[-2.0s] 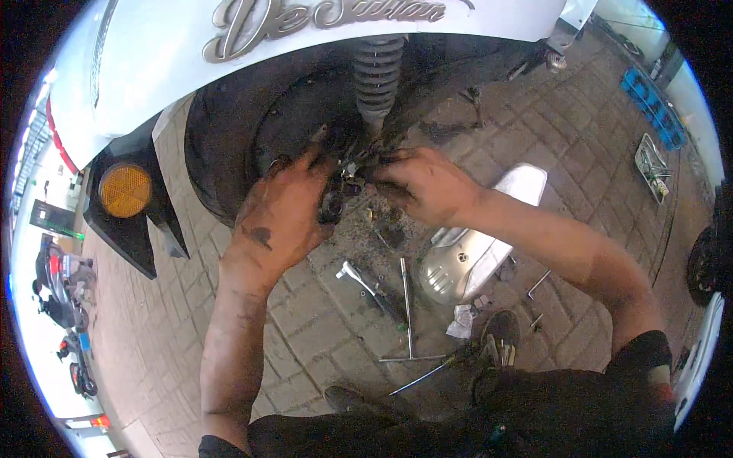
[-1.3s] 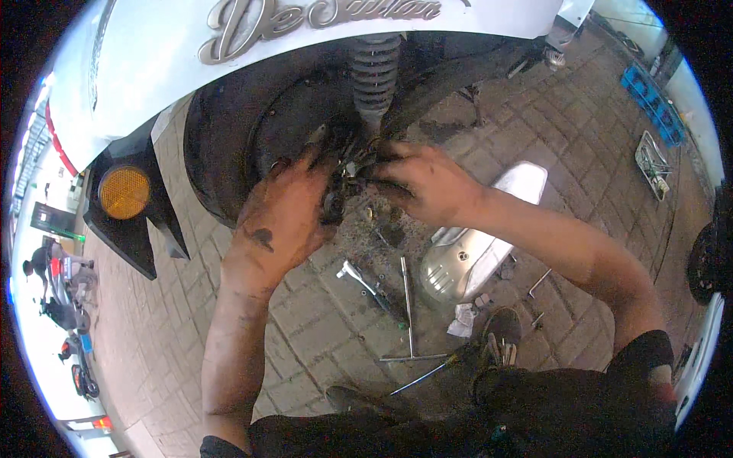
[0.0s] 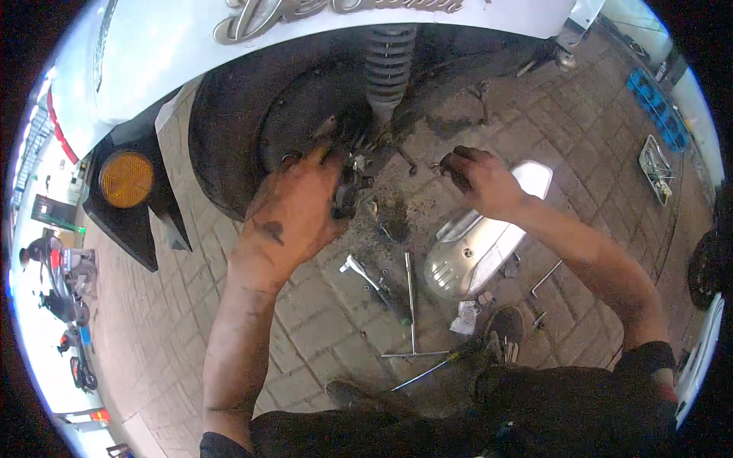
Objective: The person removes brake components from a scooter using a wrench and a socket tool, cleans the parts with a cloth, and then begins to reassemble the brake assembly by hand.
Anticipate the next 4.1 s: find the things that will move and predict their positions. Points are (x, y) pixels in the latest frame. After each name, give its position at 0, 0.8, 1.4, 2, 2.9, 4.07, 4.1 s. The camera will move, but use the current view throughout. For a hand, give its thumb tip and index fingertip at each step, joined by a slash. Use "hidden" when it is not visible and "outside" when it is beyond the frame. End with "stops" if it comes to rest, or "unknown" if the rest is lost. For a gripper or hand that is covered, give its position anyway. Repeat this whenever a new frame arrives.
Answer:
black brake caliper: (348, 185) (348, 187) (350, 190) (340, 200) (359, 195) (365, 198) (366, 198)
small combination wrench: (443, 169) (381, 163) (380, 170) (380, 170) (381, 170) (373, 174) (373, 175)
left hand: (335, 213)/(340, 151) (346, 216)/(346, 147) (343, 214)/(339, 155) (346, 210)/(337, 171) (372, 222)/(350, 166) (383, 218)/(354, 156) (383, 218)/(354, 157)
right hand: (458, 183)/(447, 162) (413, 178)/(393, 154) (407, 187)/(387, 162) (393, 201)/(378, 177) (397, 176)/(396, 154) (382, 183)/(384, 145) (382, 183)/(385, 146)

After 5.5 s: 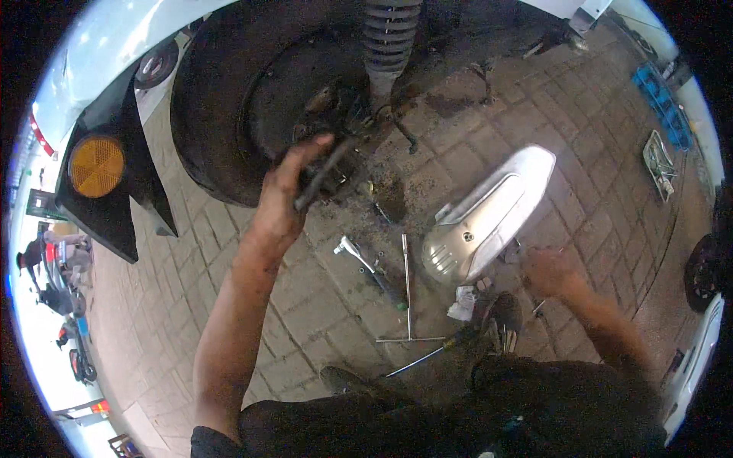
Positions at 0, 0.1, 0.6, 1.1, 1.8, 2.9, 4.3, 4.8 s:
black brake caliper: (326, 172) (329, 169) (320, 160) (317, 163) (317, 163) (338, 169) (327, 183) (367, 180)
T-handle socket wrench: (408, 289) (408, 289) (410, 287) (417, 262) (421, 151) (403, 207) (482, 151) (481, 199)
left hand: (314, 152)/(326, 139) (295, 143)/(325, 135) (285, 133)/(325, 126) (284, 133)/(317, 125) (293, 146)/(319, 128) (296, 153)/(337, 134) (303, 160)/(331, 156) (346, 160)/(359, 165)
right hand: (524, 274)/(526, 267) (495, 283)/(490, 273) (406, 298)/(396, 292) (457, 265)/(450, 256) (468, 208)/(467, 195) (404, 266)/(394, 265) (490, 169)/(479, 157) (625, 274)/(622, 248)

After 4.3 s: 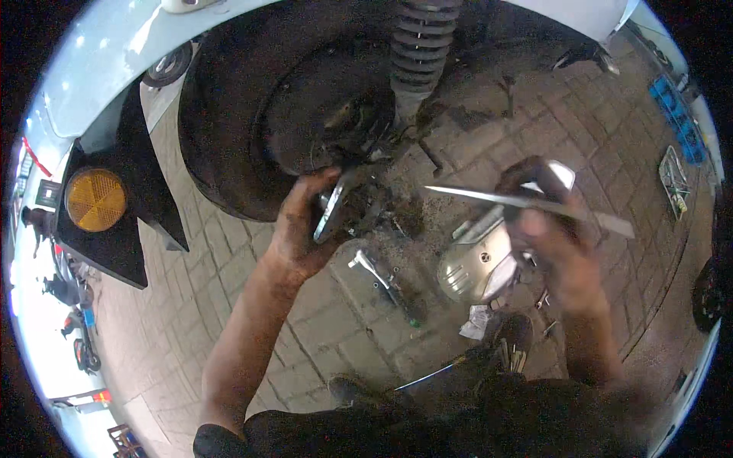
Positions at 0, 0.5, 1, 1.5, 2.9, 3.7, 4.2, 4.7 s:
black brake caliper: (349, 204) (390, 200) (351, 202) (345, 202) (322, 198) (342, 210) (368, 199) (374, 201)
T-handle socket wrench: (533, 208) (519, 245) (505, 277) (443, 263) (403, 266) (493, 287) (594, 303) (578, 308)
left hand: (325, 179)/(354, 174) (369, 178)/(383, 183) (327, 154)/(367, 148) (325, 157)/(353, 161) (281, 167)/(319, 160) (294, 164)/(340, 163) (328, 195)/(355, 161) (352, 180)/(365, 163)
right hand: (525, 206)/(511, 187) (639, 305)/(639, 278) (586, 331)/(588, 304) (513, 323)/(499, 284) (479, 342)/(462, 297) (581, 303)/(574, 292) (578, 347)/(591, 331) (553, 329)/(558, 312)

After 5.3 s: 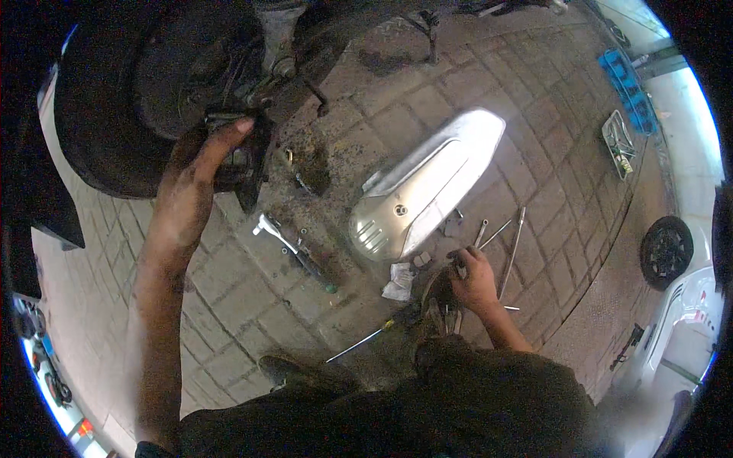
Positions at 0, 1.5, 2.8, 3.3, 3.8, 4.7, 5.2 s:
black brake caliper: (240, 151) (253, 143) (260, 148) (264, 144) (278, 143) (251, 111) (237, 122)
dark brake pad: (451, 227) (441, 250) (244, 143) (252, 149) (266, 143) hidden hidden
left hand: (235, 135)/(234, 123) (282, 158)/(263, 125) (254, 110)/(302, 108) (238, 102)/(299, 100) (252, 118)/(285, 108) (215, 56)/(272, 47) (210, 48)/(273, 45)
right hand: (456, 272)/(458, 255) (435, 261)/(439, 244) (290, 172)/(277, 104) (289, 177)/(291, 126) (295, 163)/(298, 123) (270, 113)/(290, 51) (258, 116)/(261, 75)

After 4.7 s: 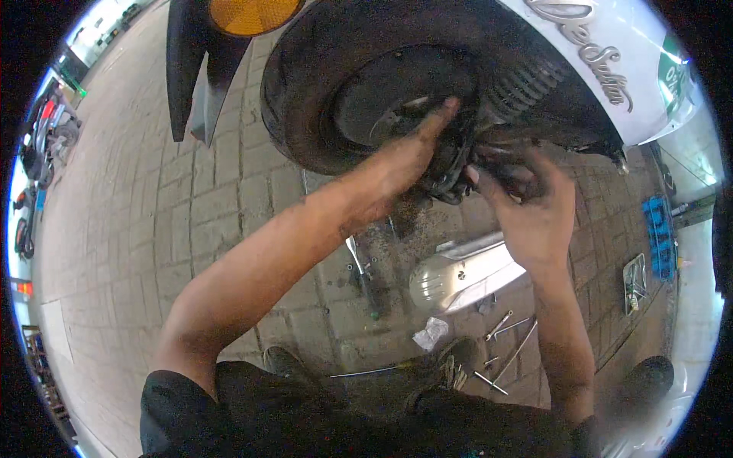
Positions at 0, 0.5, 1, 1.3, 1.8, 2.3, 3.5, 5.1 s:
black brake caliper: (451, 163) (448, 165) (447, 167) (430, 165) (427, 150) (414, 143) (383, 134) (411, 140)
T-handle socket wrench: (515, 353) (515, 353) (515, 353) (515, 353) (515, 353) (515, 353) (522, 325) (557, 237)
left hand: (451, 114)/(466, 126) (461, 112)/(475, 130) (460, 217)/(444, 158) (423, 213)/(422, 148) (405, 175)/(397, 141) (394, 130)/(389, 115) (336, 137)/(346, 91) (380, 129)/(368, 108)
right hand: (478, 177)/(500, 151) (476, 175)/(489, 156) (480, 198)/(500, 154) (460, 197)/(453, 131) (444, 175)/(441, 123) (447, 143)/(446, 122) (502, 353)/(515, 344) (523, 272)/(532, 256)

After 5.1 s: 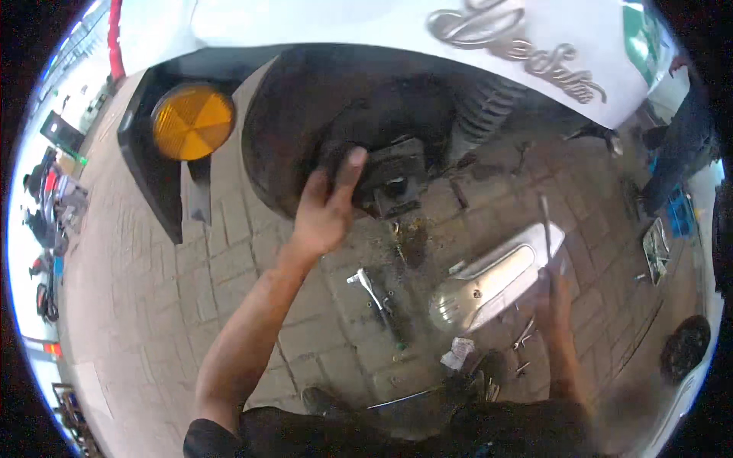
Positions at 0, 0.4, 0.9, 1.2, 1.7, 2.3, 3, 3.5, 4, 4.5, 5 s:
black brake caliper: (389, 181) (407, 191) (419, 201) (413, 204) (414, 200) (415, 199) (409, 193) (405, 194) (406, 201) (409, 200) (415, 203)
T-handle socket wrench: (549, 252) (537, 373) stops
left hand: (354, 181)/(343, 157) (405, 195)/(381, 160) (437, 209)/(403, 178) (435, 211)/(400, 181) (428, 205)/(400, 178) (435, 195)/(405, 171) (425, 178)/(401, 151) (425, 181)/(402, 156) (404, 205)/(376, 183) (412, 204)/(382, 185) (423, 201)/(390, 179)
right hand: (534, 277)/(541, 258) (550, 324)/(557, 315) (439, 249)/(469, 189) (443, 245)/(464, 189) (446, 247)/(455, 195) (436, 259)/(452, 201) (441, 248)/(446, 193) (434, 244)/(447, 200) (432, 245)/(457, 184) (436, 228)/(449, 190) (420, 241)/(445, 192)

